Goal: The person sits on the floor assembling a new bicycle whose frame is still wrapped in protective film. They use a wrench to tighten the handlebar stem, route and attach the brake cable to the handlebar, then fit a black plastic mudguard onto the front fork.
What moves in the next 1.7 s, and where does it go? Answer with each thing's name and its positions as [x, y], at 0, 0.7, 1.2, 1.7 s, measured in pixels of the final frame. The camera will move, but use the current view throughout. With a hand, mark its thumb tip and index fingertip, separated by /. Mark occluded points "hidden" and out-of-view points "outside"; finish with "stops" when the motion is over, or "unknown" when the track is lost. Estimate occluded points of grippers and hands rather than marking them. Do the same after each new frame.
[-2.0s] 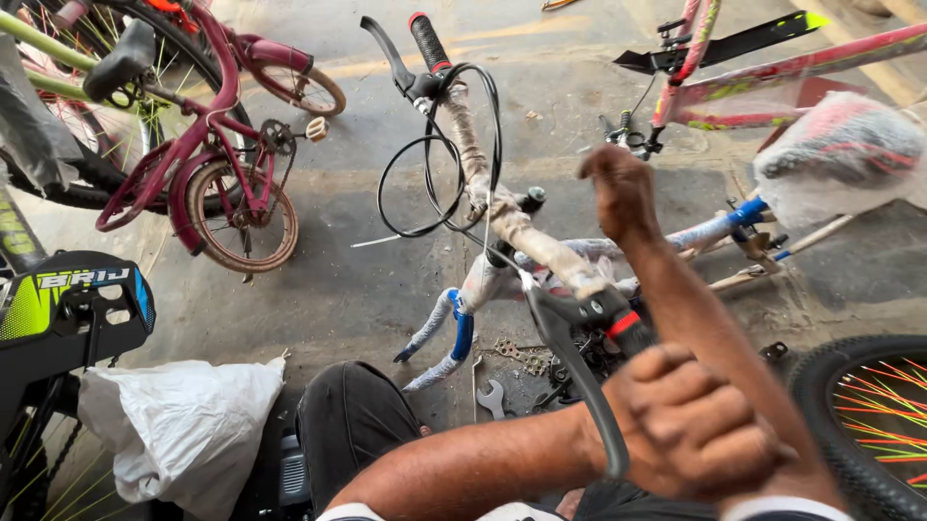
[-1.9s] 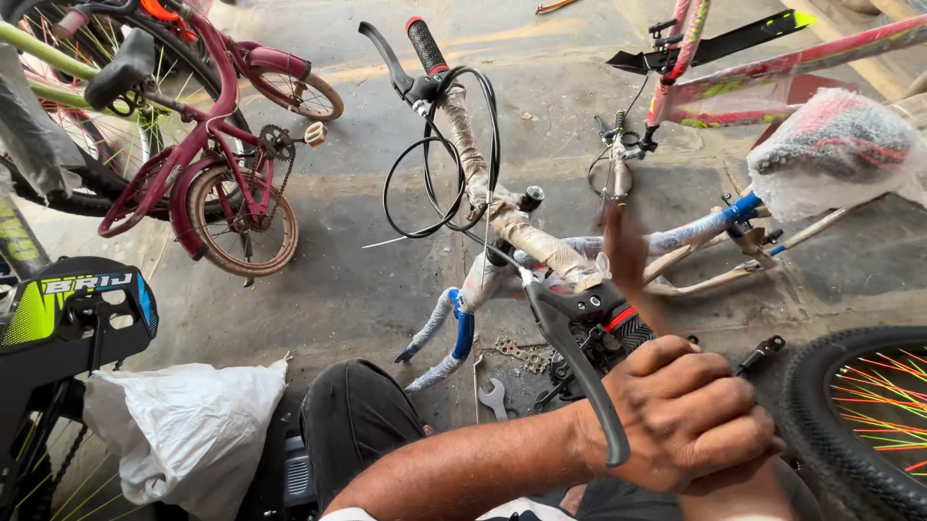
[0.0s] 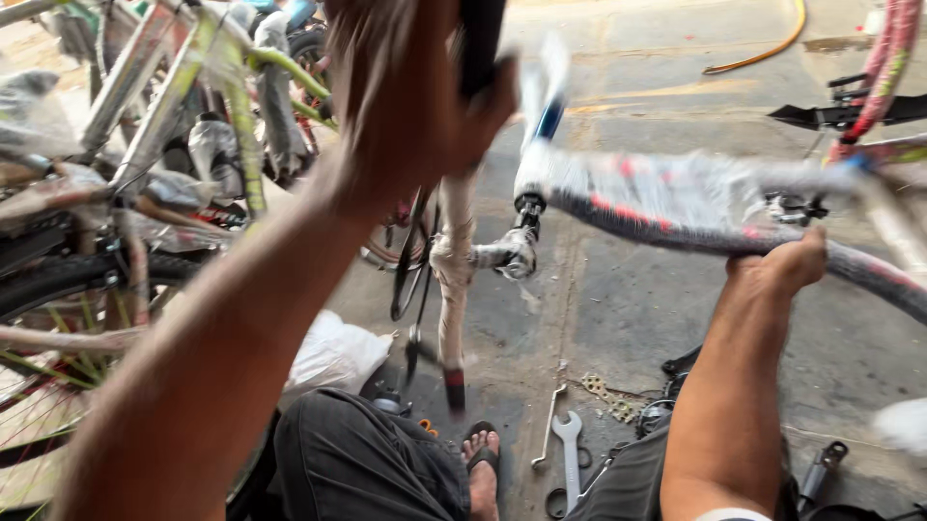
film-wrapped blue bicycle frame with fork and handlebar: [666, 203] [678, 192] [707, 284] [707, 313]
left hand: [497, 62]/outside [351, 335]/[314, 285] [560, 185]/[542, 190] [609, 218]/[599, 223]
right hand: [834, 214]/[805, 191] [836, 195]/[814, 176] [864, 271]/[832, 255] [850, 304]/[826, 306]

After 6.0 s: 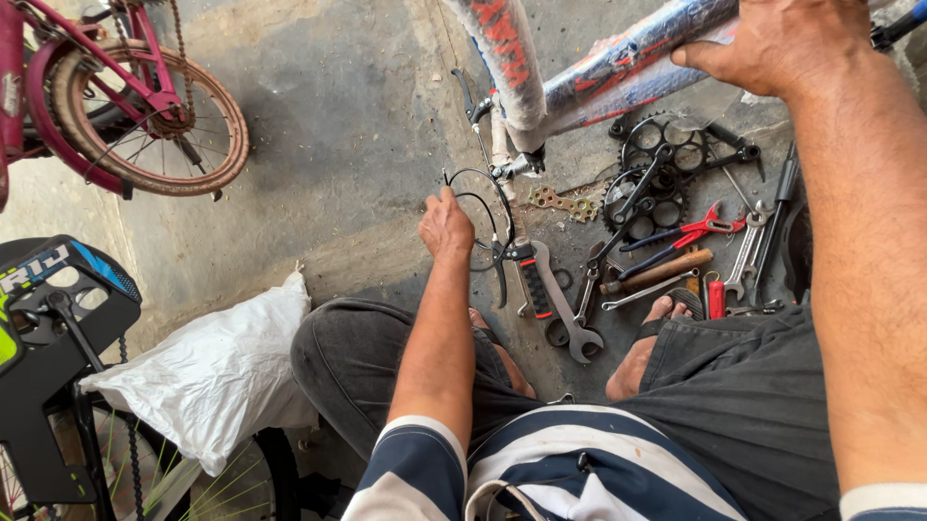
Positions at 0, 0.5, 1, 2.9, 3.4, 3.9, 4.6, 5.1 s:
black brake cable: [471, 181] [466, 163] [468, 180] [536, 211] [530, 204] [524, 196] [458, 170] [411, 152]
black caliper brake: hidden hidden hidden hidden hidden outside [372, 409] [377, 406]
left hand: [462, 203]/[450, 194] [442, 162]/[443, 150] [442, 195]/[438, 181] unknown

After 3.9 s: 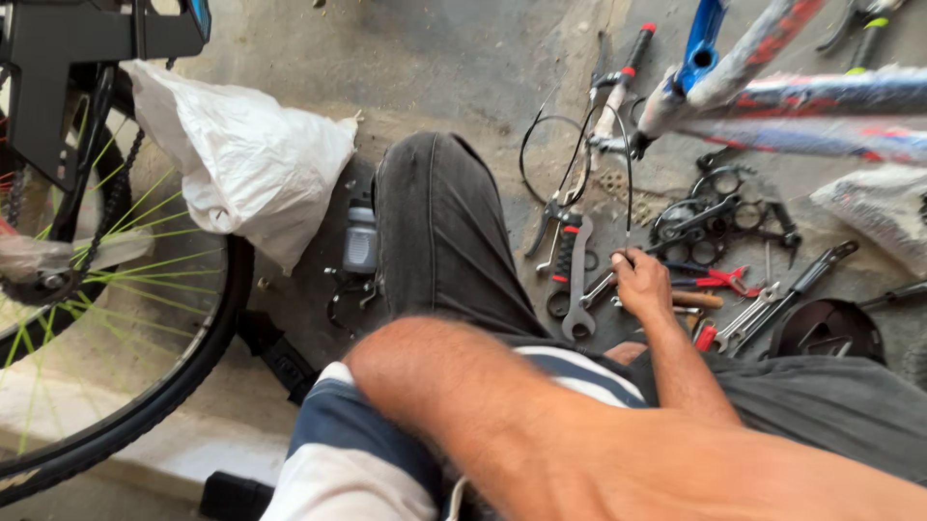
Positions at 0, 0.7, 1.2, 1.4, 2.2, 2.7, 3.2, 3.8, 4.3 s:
black brake cable: [626, 159] [585, 99] [555, 55] [542, 36] stops
black caliper brake: [348, 301] [351, 283] [357, 283] [345, 276] [626, 223] [630, 213] [611, 179] [641, 164] [560, 191]
left hand: outside [329, 259]/[317, 265] [358, 278]/[343, 261] [336, 258]/[311, 247] [613, 202]/[609, 205] [600, 213]/[583, 182] [618, 176]/[591, 149] [591, 300]/[621, 146] [549, 177]/[534, 122]
right hand: [615, 255]/[613, 253] [718, 238]/[730, 232] [631, 258]/[651, 250] [612, 223]/[636, 200] [576, 310]/[692, 240] [588, 314]/[662, 245] [576, 268]/[621, 182] [599, 283]/[660, 129] [555, 261]/[590, 208]

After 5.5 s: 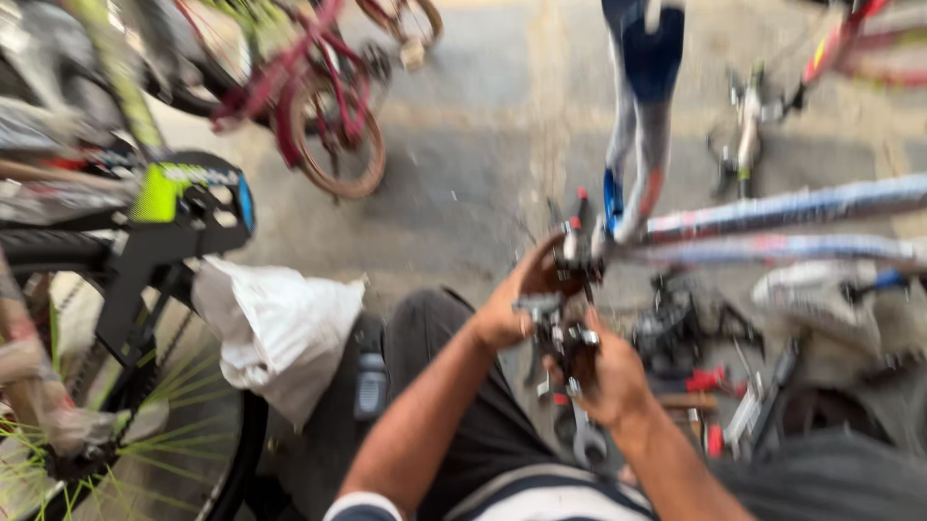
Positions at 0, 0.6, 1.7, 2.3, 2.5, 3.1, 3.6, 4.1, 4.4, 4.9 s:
black caliper brake: [558, 316] [558, 305] [550, 295] [542, 267] [533, 271] [547, 305] [533, 302] [539, 299] stops
left hand: [525, 327]/[565, 234] [569, 301]/[550, 263] [550, 315]/[555, 281] [550, 269]/[544, 256] [534, 271]/[525, 263] [555, 322]/[528, 275] [549, 298]/[524, 263] [561, 296]/[536, 267] stops
right hand: [595, 312]/[566, 327] [578, 336]/[574, 327] unknown

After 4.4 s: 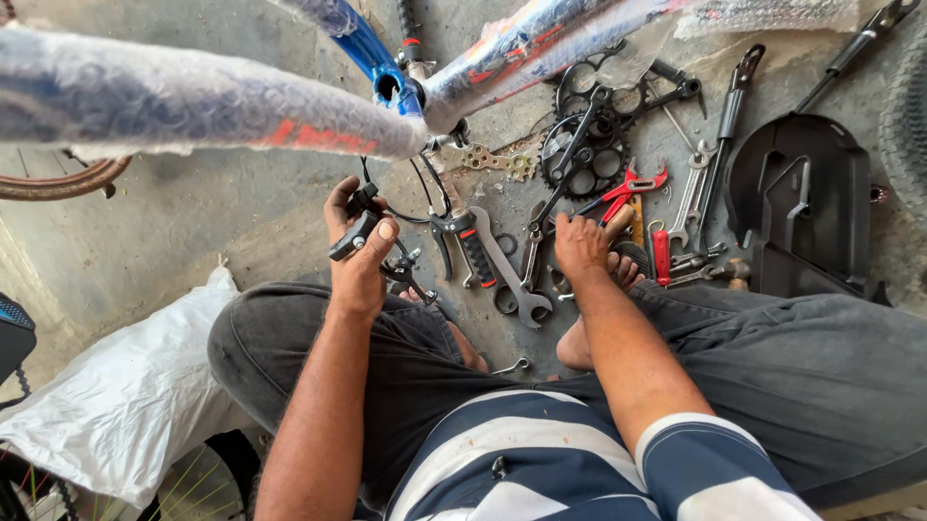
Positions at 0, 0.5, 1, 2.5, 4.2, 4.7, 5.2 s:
black caliper brake: [372, 236] [372, 230] [374, 232] [372, 178] [382, 245] [380, 187] [393, 184]
small silver ring wrench: [510, 368] [510, 368] [510, 368] hidden [357, 345] hidden hidden
left hand: [390, 227]/[356, 180] [391, 219]/[356, 177] [395, 221]/[356, 178] [391, 185]/[347, 149] [379, 242]/[399, 182] [380, 197]/[414, 137] [407, 189]/[408, 155]
right hand: [564, 223]/[565, 221] [563, 229]/[566, 208] [537, 202]/[532, 192] [430, 201]/[449, 201] [397, 320]/[388, 293] unknown

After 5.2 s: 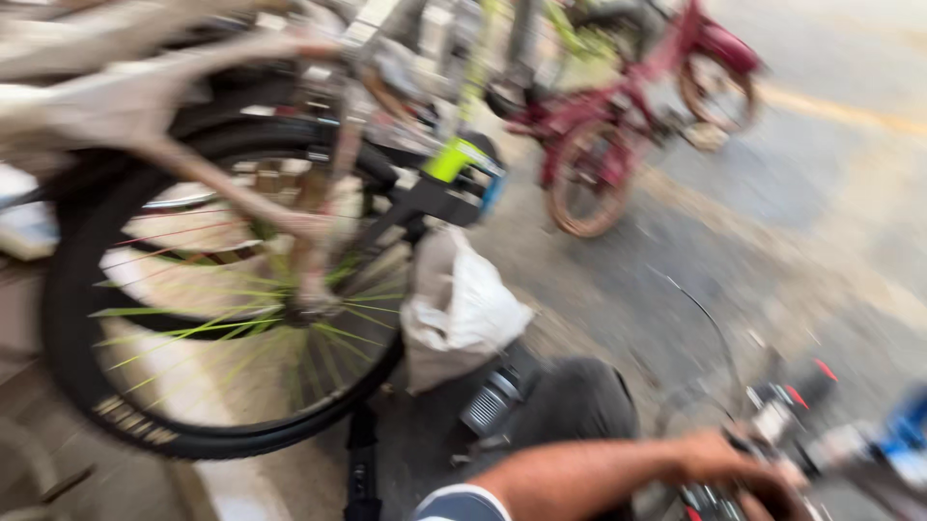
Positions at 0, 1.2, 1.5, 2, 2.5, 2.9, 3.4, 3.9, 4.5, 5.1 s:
black caliper brake: [753, 456] [736, 480] [735, 482] [735, 483] [734, 481] [734, 479] [732, 479] [735, 479] [705, 435] hidden
left hand: [782, 476]/[774, 457] [783, 494]/[763, 460] [784, 497]/[759, 459] [783, 497]/[762, 460] [783, 491]/[761, 457] [785, 495]/[759, 453] [784, 495]/[753, 452] [784, 489]/[755, 449] [743, 427]/[724, 402] unknown
right hand: [752, 464]/[752, 462] outside/[743, 507] outside/[736, 508] outside/[735, 517] outside/[747, 510] [748, 520]/[748, 513] [737, 520]/[739, 510] [744, 517]/[740, 509] [750, 520]/[746, 518] unknown

